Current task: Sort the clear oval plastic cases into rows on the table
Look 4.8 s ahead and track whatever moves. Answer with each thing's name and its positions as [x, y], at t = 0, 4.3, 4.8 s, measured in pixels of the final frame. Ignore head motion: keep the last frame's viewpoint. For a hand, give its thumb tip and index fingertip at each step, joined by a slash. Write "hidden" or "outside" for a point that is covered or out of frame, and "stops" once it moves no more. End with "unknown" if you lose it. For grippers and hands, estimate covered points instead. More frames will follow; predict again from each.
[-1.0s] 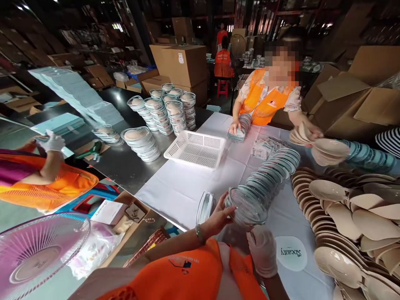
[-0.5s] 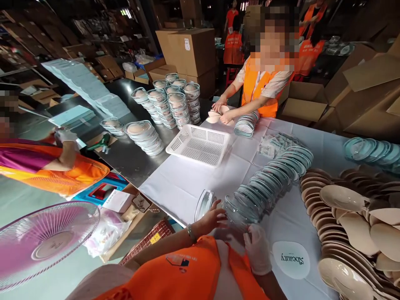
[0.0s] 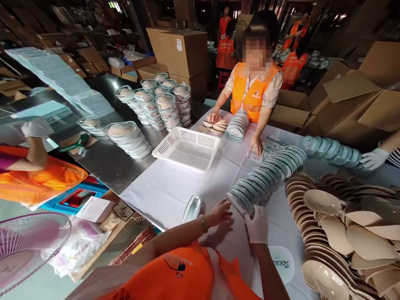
row of teal-rimmed oval cases: [255, 187] [247, 194] [246, 193]
left hand: [227, 202]/[225, 198] [229, 203]/[220, 206] unknown
right hand: [248, 212]/[251, 207] [266, 197]/[264, 193] [269, 176]/[270, 175]

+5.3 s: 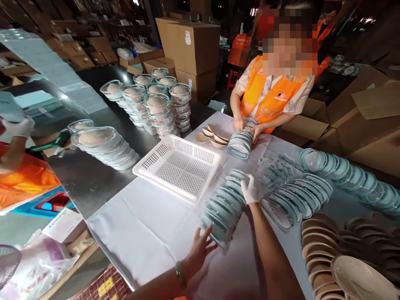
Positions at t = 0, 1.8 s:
row of teal-rimmed oval cases: [226, 207] [272, 270]
left hand: [210, 227]/[202, 222] outside

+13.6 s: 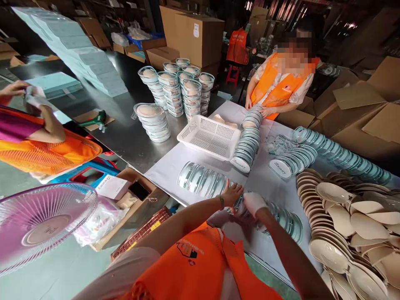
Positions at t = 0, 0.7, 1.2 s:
left hand: [239, 208]/[246, 190] [232, 204]/[238, 179] [227, 198]/[235, 182]
right hand: [236, 205]/[240, 202] [242, 191]/[240, 193] [234, 186]/[236, 187]

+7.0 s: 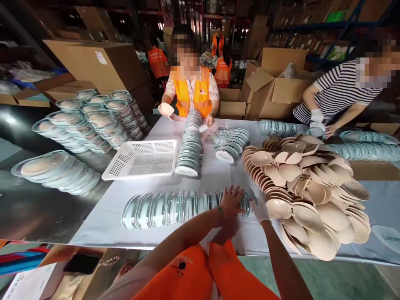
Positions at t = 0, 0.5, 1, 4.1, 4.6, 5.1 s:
long row of clear oval cases: [186, 208] [172, 213] stops
clear oval case with Sbeauty label: [251, 200] [242, 201] [228, 204] hidden hidden hidden
short stack of labelled oval cases: hidden hidden hidden [218, 196] [226, 195] [223, 177]
left hand: [244, 211]/[241, 189] [245, 209]/[237, 186] [209, 182]/[223, 188] [190, 205]/[204, 186] [206, 207]/[205, 181] [202, 184]/[200, 179]

